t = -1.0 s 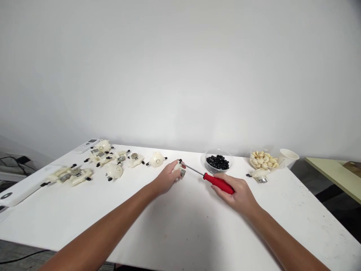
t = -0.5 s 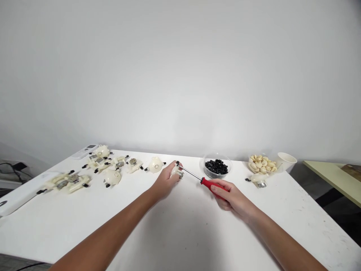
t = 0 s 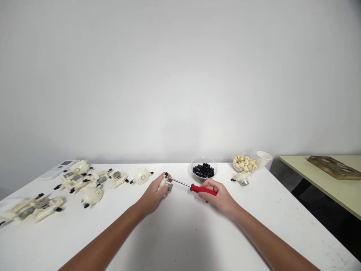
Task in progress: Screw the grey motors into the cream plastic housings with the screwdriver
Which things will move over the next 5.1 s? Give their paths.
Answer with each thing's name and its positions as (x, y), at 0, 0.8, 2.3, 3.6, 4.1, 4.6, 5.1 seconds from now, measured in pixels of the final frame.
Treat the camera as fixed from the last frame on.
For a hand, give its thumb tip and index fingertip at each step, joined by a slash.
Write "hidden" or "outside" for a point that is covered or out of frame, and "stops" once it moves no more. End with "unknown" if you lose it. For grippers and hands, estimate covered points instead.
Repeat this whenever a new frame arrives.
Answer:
left hand: (170, 187)/(172, 184) (169, 176)/(175, 176) (169, 174)/(169, 176) (164, 176)/(167, 171) (168, 179)/(172, 179) (168, 181)/(171, 179) (168, 184)/(172, 180)
right hand: (200, 193)/(203, 193) (203, 187)/(206, 191) (204, 190)/(207, 191) (204, 194)/(200, 189) stops

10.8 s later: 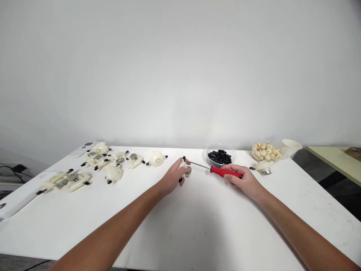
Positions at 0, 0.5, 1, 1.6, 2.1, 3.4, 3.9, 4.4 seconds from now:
left hand: (189, 168)/(190, 166) (187, 167)/(190, 166) (188, 171)/(190, 166) stops
right hand: (225, 176)/(221, 172) (225, 180)/(220, 171) (223, 179)/(220, 170) (221, 174)/(218, 183) (221, 180)/(217, 172) (221, 173)/(217, 182) (215, 184)/(213, 177) (217, 182)/(217, 181)

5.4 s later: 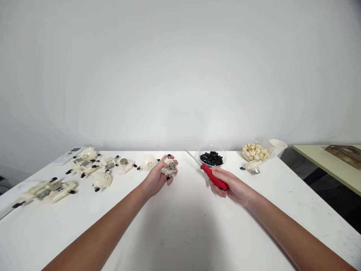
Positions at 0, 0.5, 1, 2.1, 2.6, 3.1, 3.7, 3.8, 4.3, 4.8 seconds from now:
red-handled screwdriver: (206, 169) (204, 174) (205, 175) (205, 177) (202, 188) (203, 187) (206, 177) (207, 177) (205, 176) (212, 160)
cream plastic housing with grey motor: (169, 168) (170, 171) (171, 174) (171, 169) (170, 168) (172, 167) (176, 165) (175, 165) (178, 169) (168, 160)
left hand: (171, 166)/(173, 159) (169, 168)/(177, 164) (172, 166)/(176, 164) (171, 162)/(179, 164) (169, 161)/(176, 161) (168, 167)/(175, 159) (174, 160)/(181, 159) (173, 158)/(181, 159) (174, 160)/(185, 166) (163, 150)/(177, 156)
right hand: (212, 171)/(212, 180) (211, 176)/(210, 181) (211, 178)/(211, 182) (212, 179)/(210, 184) (210, 189)/(206, 194) (209, 189)/(206, 193) (216, 182)/(210, 183) (216, 182)/(210, 182) (214, 181)/(209, 181) (219, 171)/(215, 165)

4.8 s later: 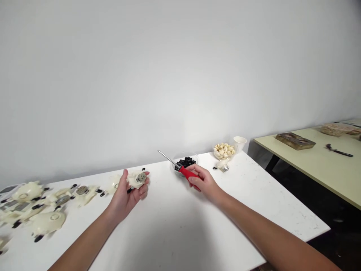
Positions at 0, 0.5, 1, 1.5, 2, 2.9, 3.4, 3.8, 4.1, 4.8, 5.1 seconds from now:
red-handled screwdriver: (182, 170) (184, 162) (188, 160) (187, 162) (179, 177) stops
cream plastic housing with grey motor: (137, 179) (145, 182) (142, 181) (144, 183) (143, 182) (143, 184) (145, 185) (144, 184) (144, 184) (145, 184) (145, 181)
left hand: (130, 170)/(148, 173) (152, 182)/(145, 175) (154, 185)/(144, 175) (155, 189)/(148, 174) (146, 182)/(143, 175) (139, 175)/(147, 177) stops
right hand: (189, 179)/(186, 174) (192, 173)/(188, 163) (194, 171)/(191, 164) (193, 174)/(190, 167) (190, 186)/(183, 178) (186, 186)/(186, 179) (188, 185)/(187, 178) stops

